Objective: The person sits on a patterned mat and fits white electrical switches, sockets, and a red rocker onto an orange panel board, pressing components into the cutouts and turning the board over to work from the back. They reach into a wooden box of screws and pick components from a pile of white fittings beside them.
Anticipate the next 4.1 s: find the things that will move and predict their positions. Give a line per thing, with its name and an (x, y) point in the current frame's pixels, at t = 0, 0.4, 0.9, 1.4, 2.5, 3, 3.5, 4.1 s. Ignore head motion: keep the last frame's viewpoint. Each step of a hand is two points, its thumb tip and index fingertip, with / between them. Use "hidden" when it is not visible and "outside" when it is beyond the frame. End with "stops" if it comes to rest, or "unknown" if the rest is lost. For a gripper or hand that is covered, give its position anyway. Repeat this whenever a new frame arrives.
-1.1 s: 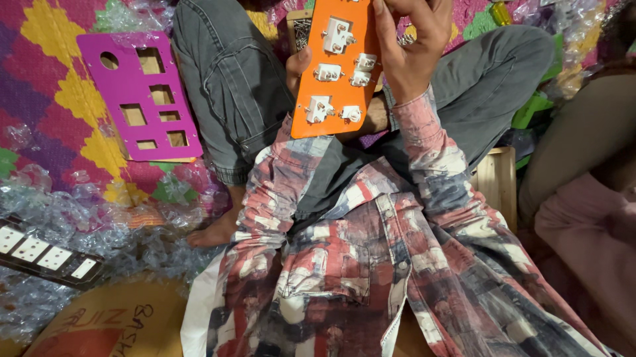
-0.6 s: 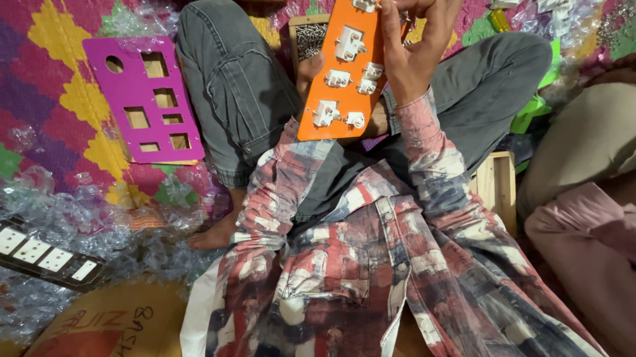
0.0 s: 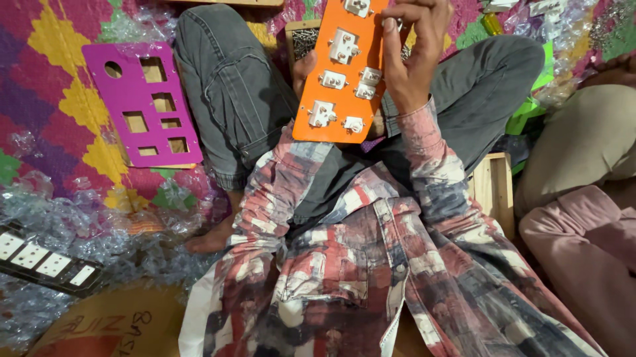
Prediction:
orange panel board with white switches: (355, 54) (357, 54) (358, 54) (357, 53) (359, 54) (364, 53) (372, 58) (367, 57)
left hand: (312, 51)/(356, 39) (314, 46)/(361, 35) (315, 45)/(359, 35) (312, 44)/(355, 35) (316, 43)/(359, 33) (323, 48)/(363, 34) (337, 48)/(377, 41) (336, 51)/(373, 44)
right hand: (388, 19)/(392, 17) (388, 12)/(400, 21) (388, 17)/(397, 19) (384, 17)/(393, 17) (387, 11)/(402, 19) (391, 6)/(406, 14) outside (411, 7)/outside

